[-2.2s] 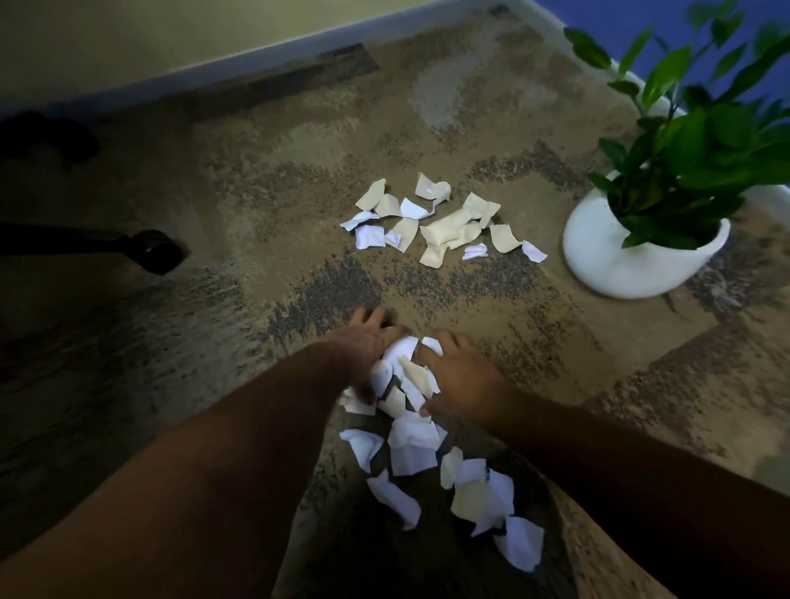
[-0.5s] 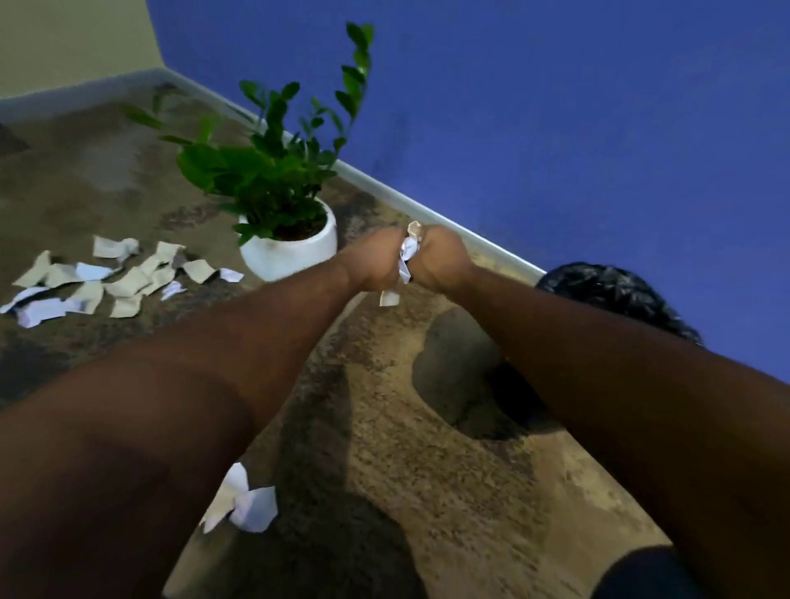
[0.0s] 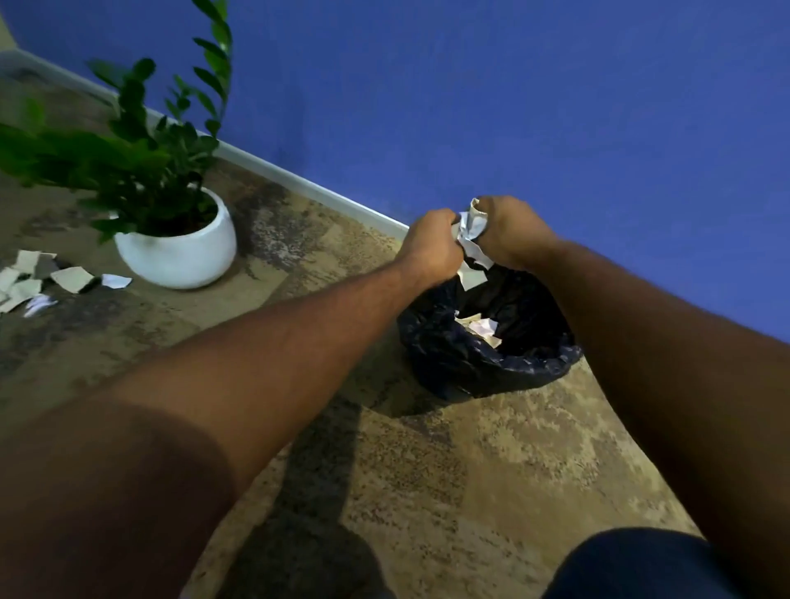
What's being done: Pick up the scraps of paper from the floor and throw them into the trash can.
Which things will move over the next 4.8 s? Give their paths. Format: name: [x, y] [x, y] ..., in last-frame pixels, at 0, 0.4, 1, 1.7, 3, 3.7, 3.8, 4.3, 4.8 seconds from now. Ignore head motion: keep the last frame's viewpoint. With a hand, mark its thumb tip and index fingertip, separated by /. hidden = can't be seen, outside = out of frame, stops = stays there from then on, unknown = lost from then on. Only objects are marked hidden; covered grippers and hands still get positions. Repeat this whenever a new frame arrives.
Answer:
bunch of paper scraps: [470, 237] [509, 268] [481, 326] hidden hidden hidden hidden hidden hidden
bunch of paper scraps: outside outside outside outside [6, 525] [206, 337] [261, 303] [462, 252] [509, 318]
left hand: [458, 241]/[459, 233] [505, 286]/[511, 268] [447, 252]/[461, 226] [144, 441]/[96, 376] outside/[5, 513] [196, 348]/[199, 350] [259, 309]/[259, 317] [456, 261]/[455, 252] [514, 311]/[522, 282]
right hand: [461, 230]/[475, 234] [509, 292]/[514, 273] [472, 248]/[476, 243] [158, 419]/[137, 364] [28, 508]/[23, 508] [208, 343]/[212, 344] [264, 305]/[270, 305] [472, 264]/[462, 264] [518, 305]/[505, 291]

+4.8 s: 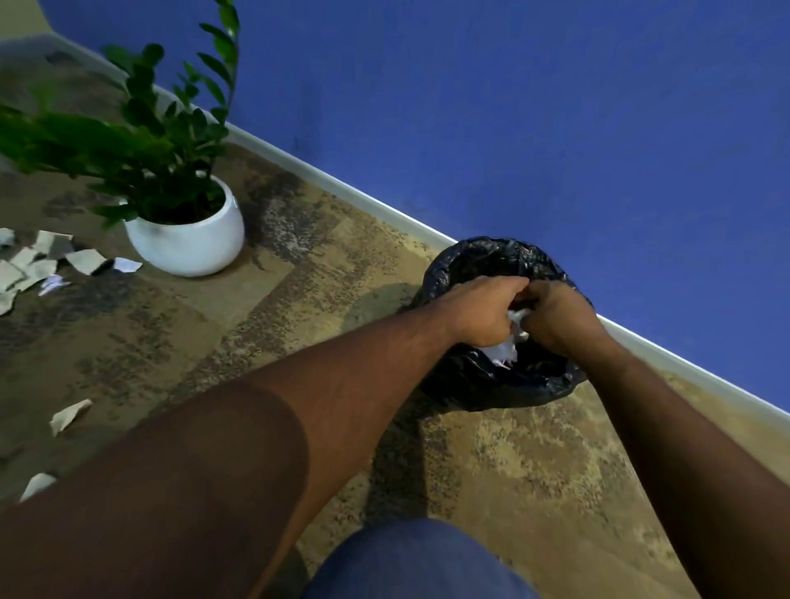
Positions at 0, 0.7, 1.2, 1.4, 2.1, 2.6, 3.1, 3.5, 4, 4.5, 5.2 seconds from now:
bunch of paper scraps: [37, 487] [37, 487] [37, 487] outside [60, 504] [161, 427] [237, 320] [425, 248] [478, 321] hidden hidden
left hand: [517, 324]/[529, 293] [281, 310]/[291, 292] [71, 449]/[64, 423] [21, 513]/outside [32, 476]/[32, 458] [83, 417]/[84, 407] [217, 302]/[224, 302] [407, 235]/[410, 240] [470, 276]/[484, 246] [388, 231]/[389, 216] [154, 311]/[161, 288]
right hand: [523, 317]/[511, 301] [300, 311]/[296, 293] [132, 496]/[78, 428] [132, 553]/[1, 504] [107, 502]/[82, 503] [171, 422]/[166, 423] [228, 318]/[237, 320] [423, 235]/[433, 247] [493, 298]/[493, 292] [412, 228]/[416, 236] [185, 320]/[184, 287]

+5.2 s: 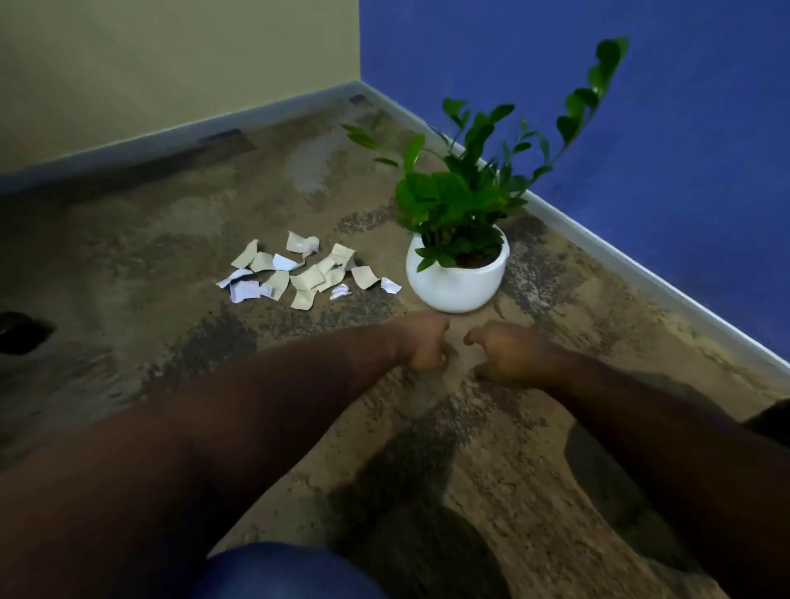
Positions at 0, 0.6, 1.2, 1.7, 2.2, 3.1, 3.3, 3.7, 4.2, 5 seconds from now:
bunch of mostly cream paper scraps: [327, 274] [327, 274] [341, 268] [343, 276] [355, 325] [713, 325] outside outside outside hidden
left hand: [442, 355]/[443, 329] [331, 313]/[298, 257] [330, 301]/[332, 238] [339, 281]/[341, 264] [345, 308]/[353, 305] [738, 328]/[708, 314] outside outside outside [572, 317]/[576, 279]
right hand: [469, 373]/[464, 334] [338, 320]/[363, 275] [332, 291]/[367, 253] [337, 281]/[344, 282] [353, 320]/[359, 326] [731, 336]/[741, 326] outside outside outside [606, 323]/[622, 309]

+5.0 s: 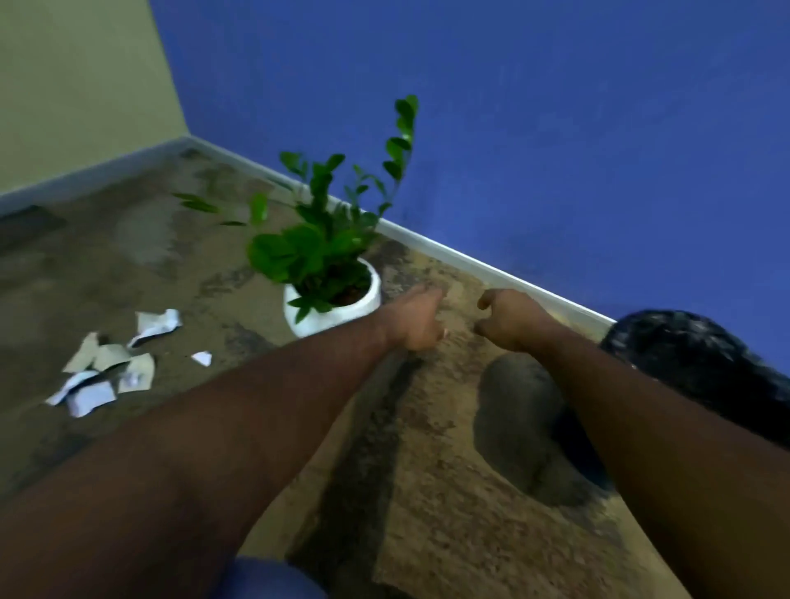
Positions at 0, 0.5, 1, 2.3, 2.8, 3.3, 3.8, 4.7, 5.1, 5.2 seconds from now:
bunch of white and cream paper scraps: [111, 367] [111, 367] [112, 362] [184, 366] [242, 371] [377, 365] [635, 302] [699, 390] [675, 397] hidden
left hand: [444, 329]/[439, 294] [259, 380]/[257, 356] [134, 377]/[52, 361] [159, 371]/[167, 366] [225, 369]/[226, 366] [372, 358]/[366, 362] [642, 306]/[628, 309] [722, 373]/[726, 350] [599, 342]/[591, 325] [528, 355]/[524, 348]
right hand: [471, 325]/[479, 310] [270, 399]/[266, 385] [190, 369]/[197, 353] [174, 375]/[177, 372] [240, 369]/[247, 378] [387, 367]/[392, 365] [667, 319]/[664, 315] [740, 348]/[737, 354] [617, 335]/[610, 336] [554, 336]/[550, 343]

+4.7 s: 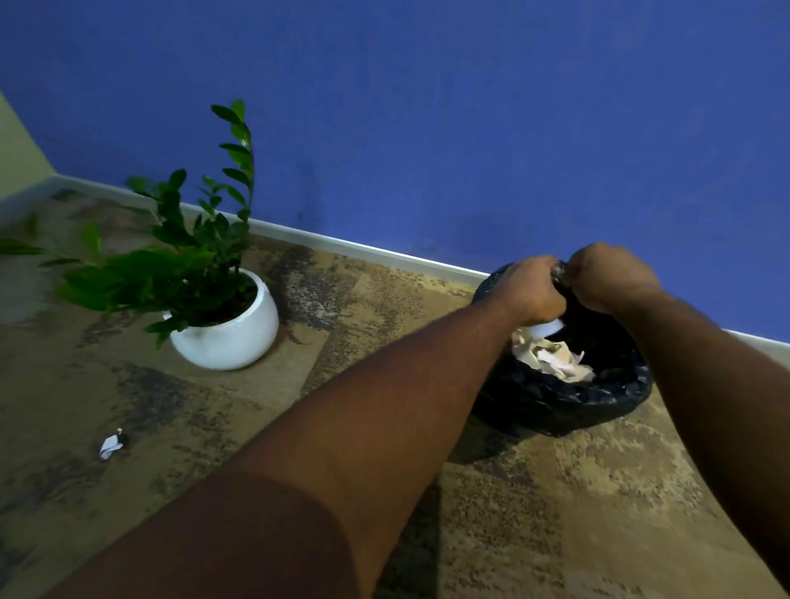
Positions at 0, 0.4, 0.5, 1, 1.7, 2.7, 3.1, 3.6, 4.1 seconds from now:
bunch of white and cream paper scraps: [547, 324] [523, 335] hidden hidden hidden hidden hidden hidden hidden
small crumpled white paper scrap: [111, 445] [111, 445] [111, 445] [109, 446] [105, 447] [167, 432] [273, 366] [476, 241] [562, 313]
left hand: [554, 304]/[558, 283] [451, 300]/[448, 286] [392, 327]/[392, 321] [149, 420]/[170, 408] [84, 437]/[100, 432] [124, 420]/[118, 424] [243, 403]/[247, 402] [431, 277]/[421, 290] [535, 323]/[538, 333]
right hand: [573, 278]/[574, 284] [471, 290]/[465, 292] [419, 303]/[414, 311] [212, 390]/[211, 389] [84, 467]/[107, 429] [153, 437]/[157, 439] [268, 370]/[266, 359] [484, 246]/[483, 247] [581, 314]/[579, 312]

